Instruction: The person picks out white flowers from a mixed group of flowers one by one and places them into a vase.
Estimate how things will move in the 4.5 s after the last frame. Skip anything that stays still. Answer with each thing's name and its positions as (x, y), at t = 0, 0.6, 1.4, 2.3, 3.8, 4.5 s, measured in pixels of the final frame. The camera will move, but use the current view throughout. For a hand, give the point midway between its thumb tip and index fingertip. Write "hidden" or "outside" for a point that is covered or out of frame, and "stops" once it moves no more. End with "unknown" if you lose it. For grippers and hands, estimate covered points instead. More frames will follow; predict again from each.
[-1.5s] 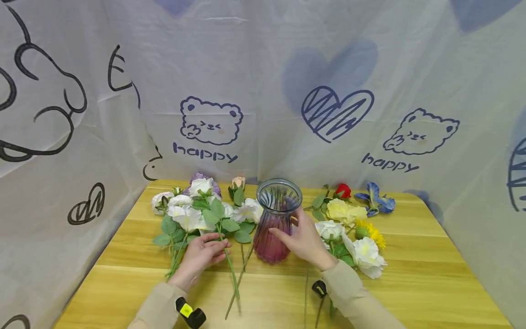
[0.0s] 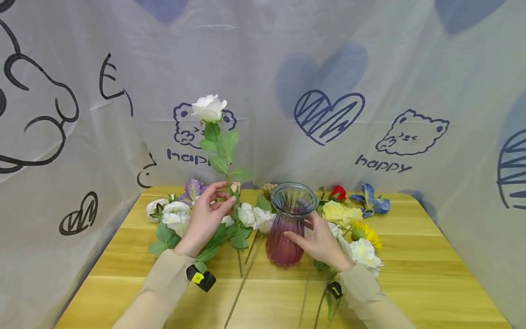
white rose with leafy stem: (224, 157) (250, 101) (308, 143) (315, 179) (301, 176) (301, 176)
left hand: (233, 189) (258, 147) (296, 173) (291, 190) (251, 205) (256, 239)

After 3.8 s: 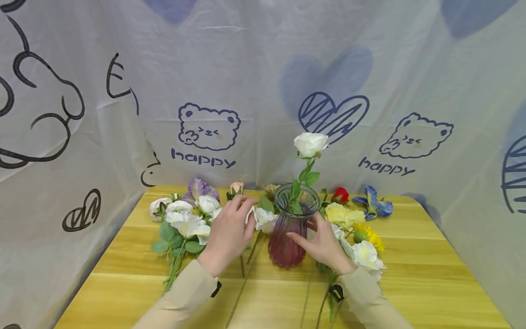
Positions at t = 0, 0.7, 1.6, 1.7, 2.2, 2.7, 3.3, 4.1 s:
white iris with thin stem: (265, 222) (265, 222) (265, 223) (265, 222) (268, 224) (268, 225) (266, 219) (259, 184)
left hand: (255, 205) (259, 239) (260, 261) (262, 260) (262, 247) (264, 251) (263, 251) (259, 216)

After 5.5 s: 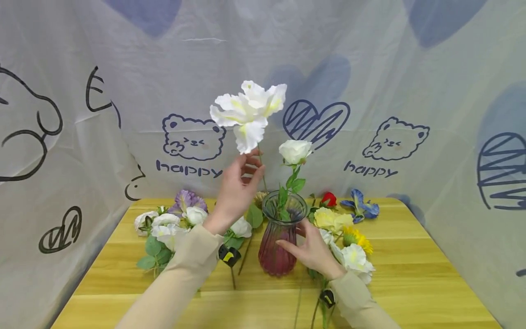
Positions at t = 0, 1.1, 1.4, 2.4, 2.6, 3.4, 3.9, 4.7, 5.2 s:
white iris with thin stem: (251, 128) (278, 165) (261, 168) (264, 184) stops
left hand: (262, 162) (272, 188) (269, 191) (247, 224) (241, 231) (205, 252) (222, 257) (222, 257) (224, 242)

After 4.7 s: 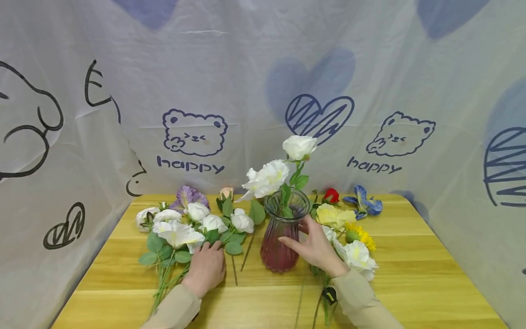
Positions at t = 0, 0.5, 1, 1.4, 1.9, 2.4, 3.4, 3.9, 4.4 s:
purple ribbed glass vase: (282, 232) (282, 233) (282, 233) (282, 232) (282, 233) (282, 233) (275, 231) stops
white rose with leafy stem: (226, 239) (230, 230) (227, 220) (231, 234) (234, 240) (234, 240) (232, 245) (227, 233) (219, 196)
left hand: (224, 254) (226, 239) (226, 232) (230, 243) (231, 252) (233, 265) (230, 266) (229, 251) (223, 220)
right hand: (281, 221) (281, 220) (281, 221) (281, 220) (281, 221) (282, 221) (274, 220) (271, 218) (271, 215)

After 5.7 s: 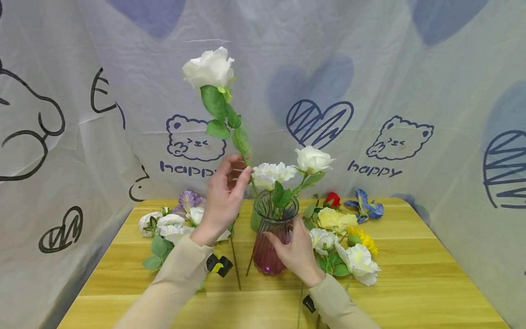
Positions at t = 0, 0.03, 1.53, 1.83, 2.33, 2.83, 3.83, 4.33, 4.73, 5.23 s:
white rose with leafy stem: (233, 128) (233, 128) (232, 160) (232, 165) (244, 171) (233, 171) (251, 172) (246, 178) (248, 178) (260, 183)
left hand: (249, 165) (251, 166) (251, 186) (254, 192) (257, 195) (253, 190) (256, 178) (254, 184) (254, 182) (263, 187)

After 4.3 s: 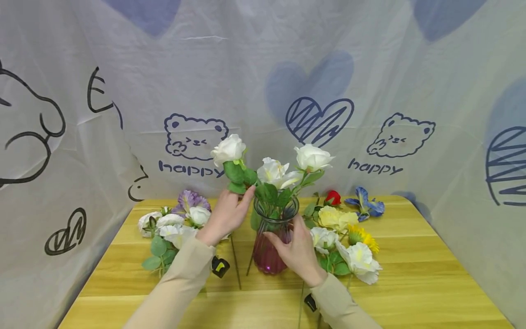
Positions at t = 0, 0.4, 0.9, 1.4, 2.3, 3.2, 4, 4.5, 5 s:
white rose with leafy stem: (246, 177) (248, 177) (260, 183) (261, 189) (271, 186) stops
left hand: (253, 184) (253, 182) (262, 187) (262, 191) (222, 211) (176, 248) (185, 279) (180, 287) (180, 279)

